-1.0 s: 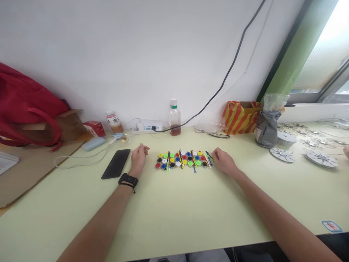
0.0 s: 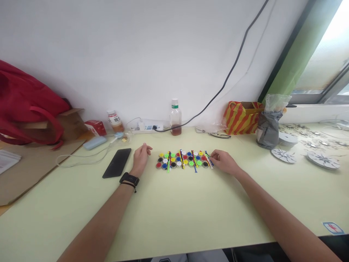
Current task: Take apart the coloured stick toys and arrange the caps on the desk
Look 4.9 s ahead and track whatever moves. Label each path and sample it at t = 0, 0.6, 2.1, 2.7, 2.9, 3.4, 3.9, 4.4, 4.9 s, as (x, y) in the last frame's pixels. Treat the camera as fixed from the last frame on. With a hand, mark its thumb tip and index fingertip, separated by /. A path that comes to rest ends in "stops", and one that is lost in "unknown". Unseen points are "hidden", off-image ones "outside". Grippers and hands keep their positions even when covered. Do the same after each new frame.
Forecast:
black plastic stick: (209, 158) (210, 156) (212, 160) (198, 163) (187, 179) (189, 174) (183, 177) (182, 173) (174, 165)
black round cap: (206, 164) (206, 164) (205, 165) (196, 166) (188, 181) stops
left hand: (147, 142)/(152, 149) (147, 143)/(153, 150) (179, 158)/(180, 170) (175, 163)/(174, 170) (176, 164)/(174, 169) (185, 177)/(185, 178) (183, 179)/(184, 181) (187, 188)/(189, 185) (178, 167)/(181, 167)
right hand: (212, 160)/(212, 159) (213, 158)/(213, 160) (208, 163)/(207, 163) (198, 166)/(196, 168) (191, 179)/(190, 183) (192, 179)/(188, 176) (193, 179)/(192, 174) (192, 179)/(192, 175) (197, 176)/(204, 184)

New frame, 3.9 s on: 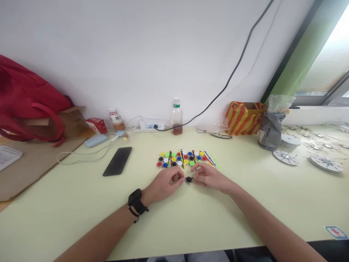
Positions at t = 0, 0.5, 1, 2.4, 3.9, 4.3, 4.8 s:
black plastic stick: (184, 177) (183, 173) (175, 165) (189, 186) (186, 182) (187, 179) (191, 180)
left hand: (183, 179)/(184, 181) (188, 188)/(190, 185) (179, 167)/(182, 167) (182, 168)/(184, 172) (185, 171)/(187, 173) (186, 172)/(187, 171) (188, 176)/(189, 173)
right hand: (194, 179)/(193, 174) (193, 180)/(193, 175) (198, 176)/(205, 185) (191, 188)/(195, 191) (195, 182)/(185, 168) (196, 179)/(192, 173) (192, 178)/(192, 179)

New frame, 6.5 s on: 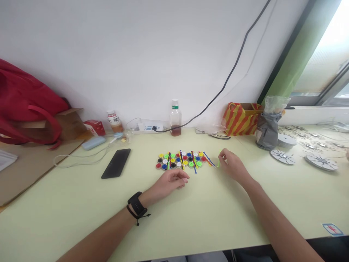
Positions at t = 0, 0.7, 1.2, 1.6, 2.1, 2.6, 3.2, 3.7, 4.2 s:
green plastic stick: (219, 164) (204, 173) (190, 183) (190, 177) (191, 176) (192, 177) (194, 180) (183, 184) (185, 181)
green round cap: (199, 164) (199, 164) (186, 184) (185, 177) (184, 176) (186, 177) (186, 179) (187, 184) (186, 181)
left hand: (190, 180)/(189, 181) (190, 180)/(189, 181) (190, 181)/(192, 183) (187, 173)/(187, 176) (179, 164)/(186, 172) (190, 179)/(192, 177) (190, 184)/(192, 181) (189, 187)/(192, 185) (189, 186)/(190, 182)
right hand: (220, 158)/(220, 159) (207, 164)/(206, 166) (189, 190)/(187, 186) (195, 182)/(190, 185) (196, 179)/(188, 175) (194, 180)/(187, 180) (193, 183)/(190, 177) (194, 184)/(191, 178) (195, 177)/(196, 177)

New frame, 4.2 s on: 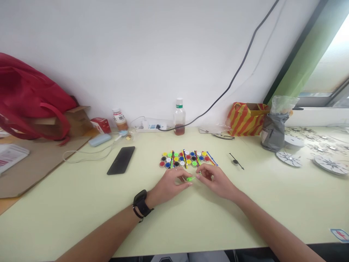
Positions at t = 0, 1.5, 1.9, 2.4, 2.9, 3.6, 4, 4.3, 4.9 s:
green plastic stick: (188, 179) (192, 180) (191, 175) (225, 150) (222, 159) hidden hidden hidden hidden
green round cap: (189, 179) (191, 172) (193, 175) (222, 149) hidden hidden hidden hidden (227, 161)
red plastic stick: (211, 159) (211, 159) (211, 159) (211, 159) (211, 159) (211, 159) (211, 157) (211, 156) (215, 152)
left hand: (192, 184)/(193, 180) (191, 177)/(189, 168) (193, 180)/(191, 174) (192, 177)/(192, 174) (193, 179)/(193, 175) (193, 180)/(193, 178) (193, 181)/(193, 178) (193, 181)/(193, 179) (193, 181)/(193, 182)
right hand: (198, 176)/(199, 176) (197, 174)/(199, 176) (195, 179)/(195, 179) (224, 152)/(223, 152) (228, 161)/(227, 164) (215, 163)/(214, 165) (218, 160)/(218, 162) (216, 157)/(216, 160) (219, 155)/(220, 157)

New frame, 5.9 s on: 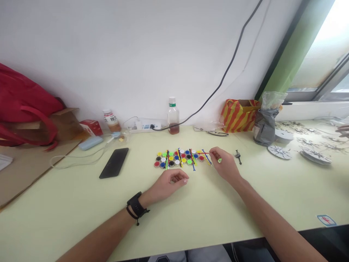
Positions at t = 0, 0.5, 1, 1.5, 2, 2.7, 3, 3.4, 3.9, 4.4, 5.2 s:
red plastic stick: (204, 153) (209, 150) (206, 155) (206, 156) (206, 159) (189, 177) (187, 174) stops
red round cap: (201, 158) (201, 158) (201, 158) (201, 158) (201, 163) (183, 183) (179, 175) stops
left hand: (189, 181)/(189, 182) (189, 181)/(189, 182) (189, 181)/(189, 183) (189, 182)/(189, 183) (189, 182)/(188, 184) (190, 188)/(186, 185) (187, 177)/(183, 176) (187, 175)/(182, 174) stops
right hand: (212, 155)/(211, 157) (219, 153)/(214, 153) (217, 155)/(211, 155) (216, 157)/(209, 157) (215, 158)/(207, 158) (198, 173)/(195, 177) (193, 176)/(193, 180) stops

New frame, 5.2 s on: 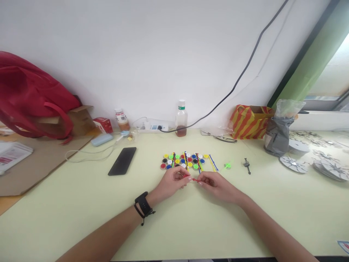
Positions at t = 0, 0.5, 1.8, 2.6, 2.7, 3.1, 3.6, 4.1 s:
red plastic stick: (195, 180) (195, 180) (196, 175) (195, 176) (196, 178) (192, 183) (195, 187) (196, 184)
red round cap: (187, 177) (187, 177) (189, 178) (189, 177) (189, 178) (191, 183) (195, 182) (194, 182)
left hand: (193, 179)/(189, 178) (193, 179)/(189, 179) (195, 186)/(193, 178) (194, 182)/(195, 177) (194, 182)/(195, 178) (194, 187)/(194, 185) (196, 187)/(197, 181) (195, 187)/(195, 181)
right hand: (199, 183)/(200, 188) (200, 183)/(201, 188) (202, 176)/(196, 177) (198, 179)/(193, 180) (198, 179)/(195, 181) (199, 180)/(197, 177) (200, 176)/(197, 172) (200, 178)/(196, 171)

